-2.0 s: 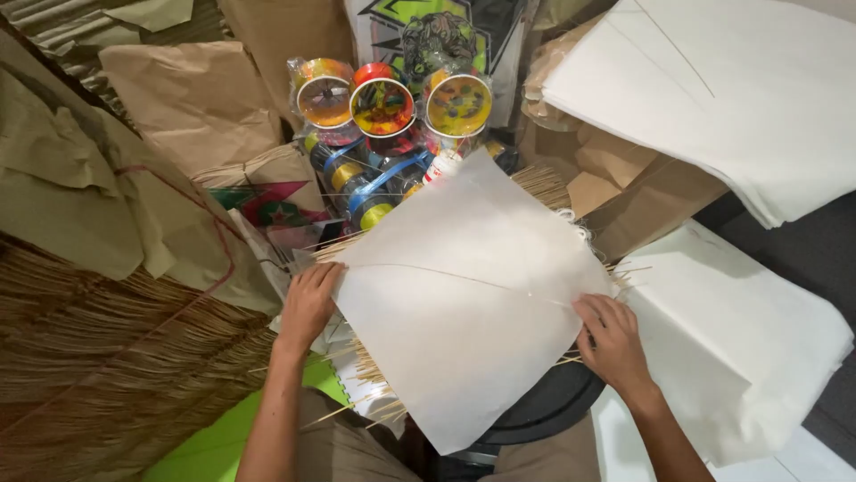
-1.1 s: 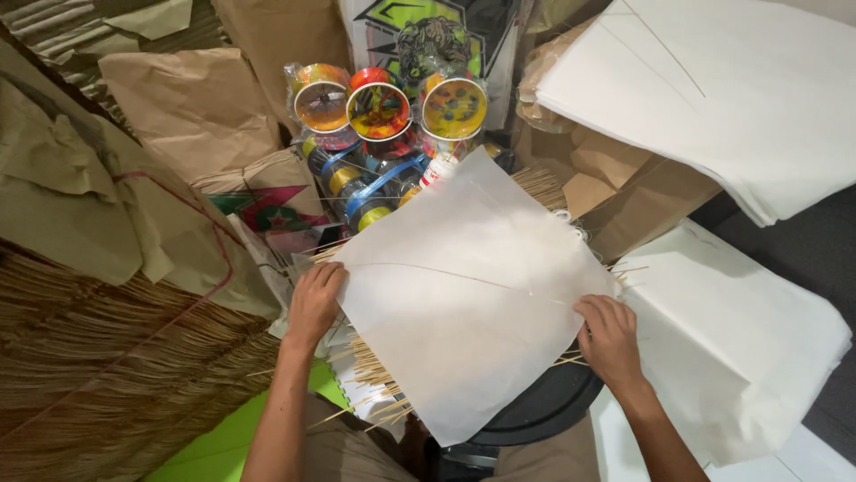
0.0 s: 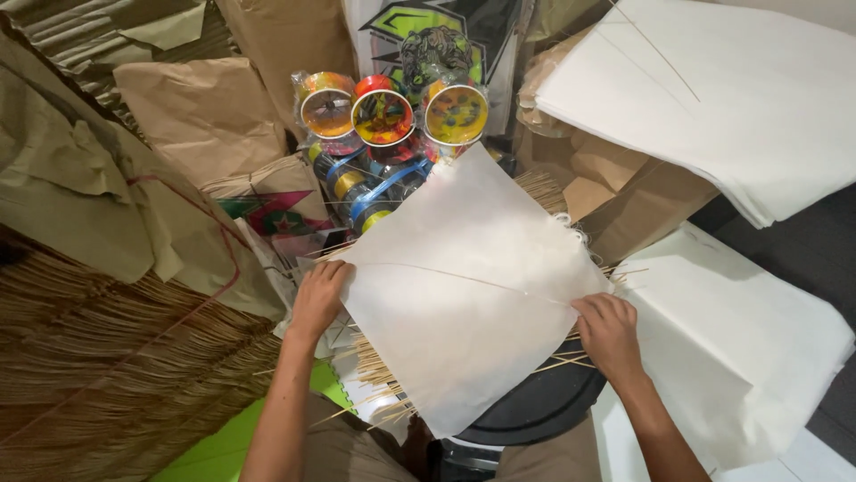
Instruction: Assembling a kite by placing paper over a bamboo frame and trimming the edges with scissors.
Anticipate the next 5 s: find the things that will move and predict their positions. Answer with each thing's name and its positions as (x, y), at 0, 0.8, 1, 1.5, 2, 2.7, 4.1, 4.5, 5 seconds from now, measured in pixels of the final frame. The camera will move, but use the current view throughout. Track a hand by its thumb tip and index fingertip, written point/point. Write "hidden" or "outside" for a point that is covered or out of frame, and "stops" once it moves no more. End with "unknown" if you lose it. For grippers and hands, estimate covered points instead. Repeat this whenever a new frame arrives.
white paper kite with bamboo frame: (463, 288) (465, 285) (462, 287) (469, 287) (464, 286) (449, 275) (527, 121) (500, 154) (466, 256)
left hand: (336, 285)/(352, 268) (337, 278)/(348, 261) (328, 292)/(328, 247) (334, 263)/(333, 251) (332, 256)/(333, 241) (314, 250)/(313, 240) (293, 153)/(298, 144) (287, 127)/(299, 131) (327, 212)/(332, 210)
right hand: (583, 315)/(573, 302) (583, 321)/(573, 302) (589, 320)/(580, 301) (585, 323)/(571, 304) (595, 318)/(578, 303) (577, 314)/(566, 308) (694, 189)/(697, 183) (688, 187)/(690, 180) (607, 248)/(606, 237)

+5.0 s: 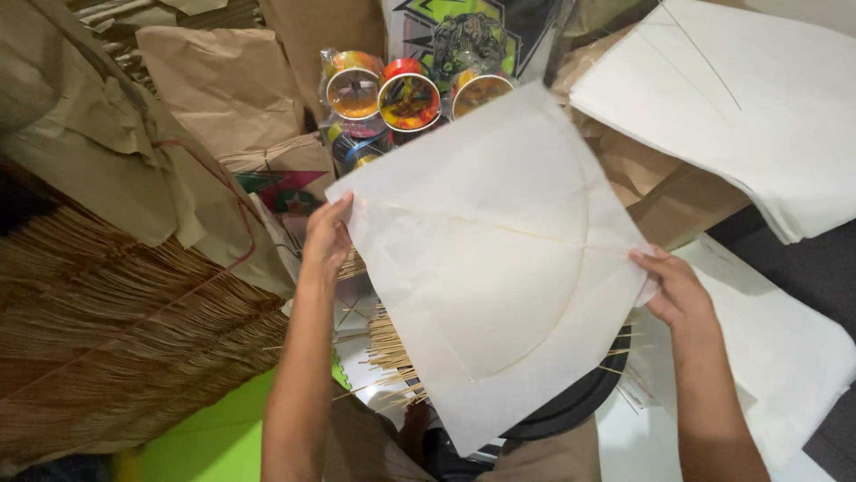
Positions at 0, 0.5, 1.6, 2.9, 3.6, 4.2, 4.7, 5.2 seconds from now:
white paper kite with bamboo frame: (488, 252) (483, 289) (484, 288) (487, 294) stops
left hand: (352, 195)/(356, 194) (358, 236)/(354, 231) (360, 243)/(355, 242) (366, 255)/(351, 243) (378, 258)/(377, 254) (425, 281)/(393, 253) (428, 310)/(398, 259) (425, 321)/(396, 264)
right hand: (631, 256)/(630, 245) (610, 276)/(617, 263) (609, 281)/(620, 268) (611, 283)/(624, 267) (565, 297)/(582, 272) (547, 310)/(563, 280) (537, 324)/(550, 284) (527, 346)/(547, 285)

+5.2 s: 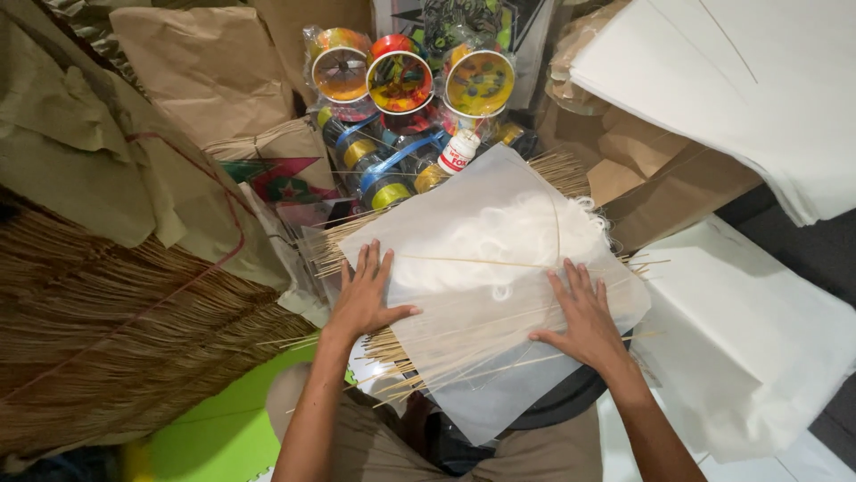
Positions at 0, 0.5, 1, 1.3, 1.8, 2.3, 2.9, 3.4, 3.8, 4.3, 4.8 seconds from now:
left hand: (422, 313)/(392, 253) (419, 306)/(391, 254) (429, 312)/(398, 255) (460, 334)/(441, 263) (493, 341)/(481, 268) (524, 345)/(520, 276) (535, 358)/(540, 287) (538, 361)/(544, 290) (543, 364)/(547, 298) (543, 366)/(562, 328) (540, 365)/(561, 329)
right hand: (528, 335)/(549, 272) (528, 335)/(549, 271) (529, 339)/(549, 271) (529, 337)/(549, 270) (531, 337)/(551, 269) (530, 338)/(546, 272) (545, 252)/(555, 214) (518, 219)/(523, 188) (519, 215)/(522, 191) (533, 206)/(525, 190) (541, 204)/(528, 188)

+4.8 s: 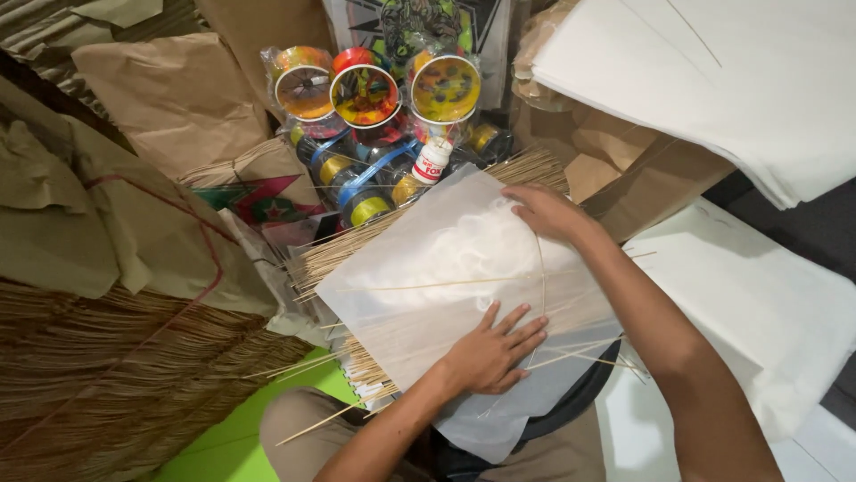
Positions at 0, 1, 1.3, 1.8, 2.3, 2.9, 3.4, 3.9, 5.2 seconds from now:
left hand: (528, 373)/(546, 334) (529, 372)/(543, 333) (537, 354)/(549, 319) (539, 355)/(547, 315) (542, 356)/(547, 314) (542, 357)/(548, 314) (544, 359)/(548, 315) (544, 359)/(549, 316) (535, 360)/(544, 318)

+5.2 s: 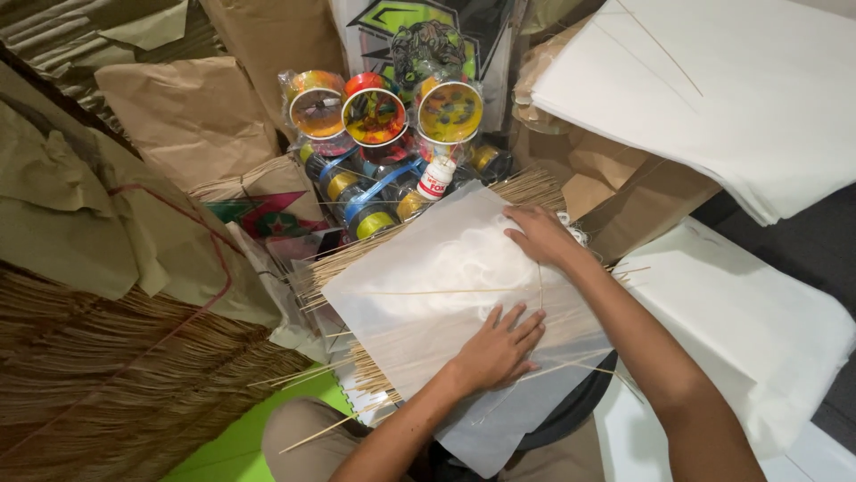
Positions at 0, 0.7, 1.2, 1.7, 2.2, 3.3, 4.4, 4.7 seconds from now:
white paper kite with bamboo frame: (475, 313) (474, 314) (474, 314) (471, 312) (464, 310) stops
left hand: (536, 367)/(544, 327) (536, 370)/(545, 328) (538, 369)/(545, 328) (536, 366)/(544, 327) (533, 358)/(545, 323) (516, 365)/(530, 333) (515, 345)/(531, 320) (517, 350)/(532, 321)
right hand: (507, 230)/(502, 213) (510, 227)/(502, 215) (515, 221)/(502, 215) (517, 219)/(504, 209) (554, 269)/(546, 248) (532, 339)/(536, 324) stops

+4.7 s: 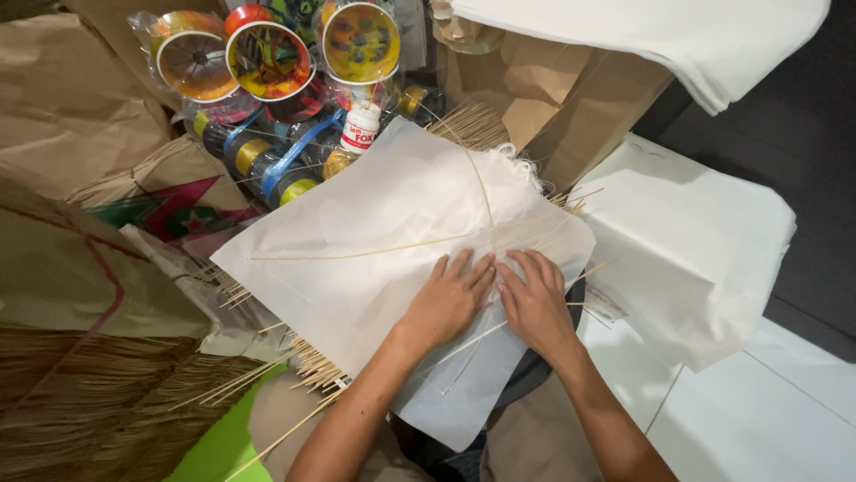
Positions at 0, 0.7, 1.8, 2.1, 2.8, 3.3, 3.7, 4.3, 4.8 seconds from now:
white paper kite with bamboo frame: (412, 266) (408, 264) (415, 269) (405, 272) (343, 303) (231, 386) (206, 434) (216, 443) (266, 386)
small black-handled scissors: hidden hidden hidden hidden hidden (486, 300) (478, 290) (491, 290) (578, 301)
left hand: (482, 304)/(494, 269) (489, 311)/(499, 275) (452, 321)/(455, 326) (478, 342)/(473, 333) (499, 366)/(500, 329) (478, 390)/(482, 348) (512, 473)/(504, 416) outside/(503, 448) (509, 443)/(499, 366)
right hand: (500, 285)/(496, 265) (500, 285)/(495, 265) (527, 313)/(522, 311) (541, 309)/(536, 306) (517, 319)/(515, 311) (512, 304)/(514, 297) (493, 300)/(498, 296) (502, 313)/(515, 306) (576, 326)/(595, 312)

